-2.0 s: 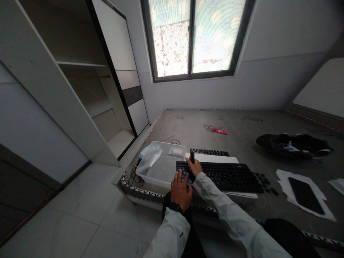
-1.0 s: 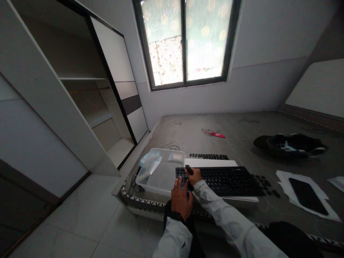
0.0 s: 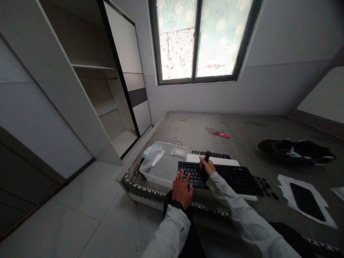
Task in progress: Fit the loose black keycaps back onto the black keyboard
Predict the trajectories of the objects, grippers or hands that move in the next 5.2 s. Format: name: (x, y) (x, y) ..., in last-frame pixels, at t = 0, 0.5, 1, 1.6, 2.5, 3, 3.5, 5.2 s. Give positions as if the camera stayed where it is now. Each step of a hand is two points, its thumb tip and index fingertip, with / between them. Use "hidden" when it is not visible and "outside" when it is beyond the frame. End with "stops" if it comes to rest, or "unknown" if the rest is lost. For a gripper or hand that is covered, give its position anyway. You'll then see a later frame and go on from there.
black pen-shaped keycap tool: (207, 158) (198, 170) (205, 157) (204, 158) (200, 156) (197, 156) (194, 157) (201, 162)
right hand: (200, 157)/(202, 164) (195, 172)/(195, 170) (204, 154)/(202, 160) (200, 157)/(201, 160) (195, 156)/(197, 159) unknown

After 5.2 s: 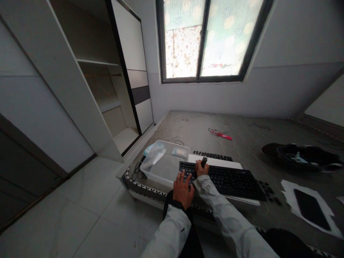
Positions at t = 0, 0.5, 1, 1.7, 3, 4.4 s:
black pen-shaped keycap tool: (204, 163) (209, 159) (209, 159) (208, 160) hidden (213, 161)
right hand: (197, 160)/(200, 167) (204, 154)/(204, 161) (203, 154)/(204, 160) (206, 156)/(205, 162) unknown

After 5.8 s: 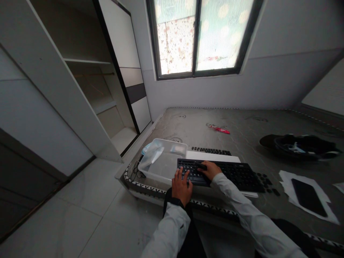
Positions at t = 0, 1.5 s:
black pen-shaped keycap tool: (202, 166) (241, 165)
left hand: (188, 181)/(189, 171) (229, 174)/(228, 169)
right hand: (199, 169)/(199, 167) (234, 168)/(232, 176)

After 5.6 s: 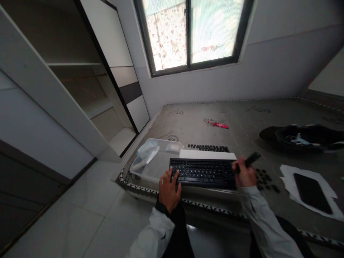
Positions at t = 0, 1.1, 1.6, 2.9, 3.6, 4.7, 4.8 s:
black pen-shaped keycap tool: (249, 161) (191, 157) (187, 156) (192, 156) (189, 156) (182, 156) (181, 157)
right hand: (242, 157)/(239, 165) (189, 151)/(190, 157) (183, 151)/(185, 156) (188, 151)/(189, 156) (185, 152)/(187, 156) (175, 156)/(180, 162) (174, 156)/(180, 163)

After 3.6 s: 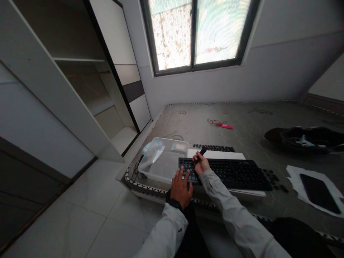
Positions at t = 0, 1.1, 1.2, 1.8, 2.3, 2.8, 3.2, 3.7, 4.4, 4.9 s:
black pen-shaped keycap tool: (200, 154) (193, 155) (192, 155) (192, 163) (207, 153) (199, 162) (208, 161) (221, 166) (235, 163) (244, 162)
left hand: (189, 184)/(189, 171) (189, 183)/(189, 171) (189, 183)/(189, 171) (189, 183)/(189, 171) (189, 183)/(190, 171) (189, 183)/(189, 171) (189, 183)/(190, 171) (189, 182)/(190, 170) (228, 173)/(225, 164) (230, 168)/(229, 165)
right hand: (196, 150)/(197, 155) (186, 154)/(190, 161) (185, 154)/(191, 162) (185, 160)/(191, 167) (200, 148)/(203, 157) (194, 168)/(194, 167) (200, 168)/(198, 165) (214, 168)/(208, 167) (228, 167)/(226, 167) (235, 167)/(230, 165)

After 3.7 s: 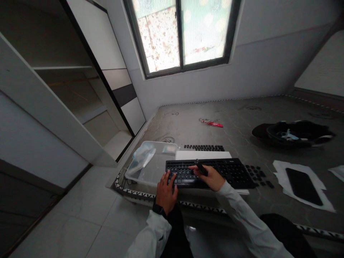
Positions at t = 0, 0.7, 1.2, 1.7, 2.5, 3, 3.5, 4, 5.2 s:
black pen-shaped keycap tool: (202, 168) (217, 164) (225, 162) (226, 163) (226, 163) (231, 162) (237, 163) stops
small black keycap: hidden hidden (212, 167) (215, 167) (205, 158) (200, 154) hidden hidden hidden
left hand: (174, 185)/(176, 174) (209, 175)/(206, 166) (210, 170)/(210, 167) (212, 169)/(215, 164) (215, 173)/(215, 166) (201, 156)/(199, 153) (194, 145)/(192, 144) unknown
right hand: (194, 171)/(190, 170) (210, 169)/(209, 168) (215, 168)/(212, 166) (214, 170)/(217, 167) (217, 167)/(213, 168) (230, 162)/(227, 160) (238, 162)/(237, 159) stops

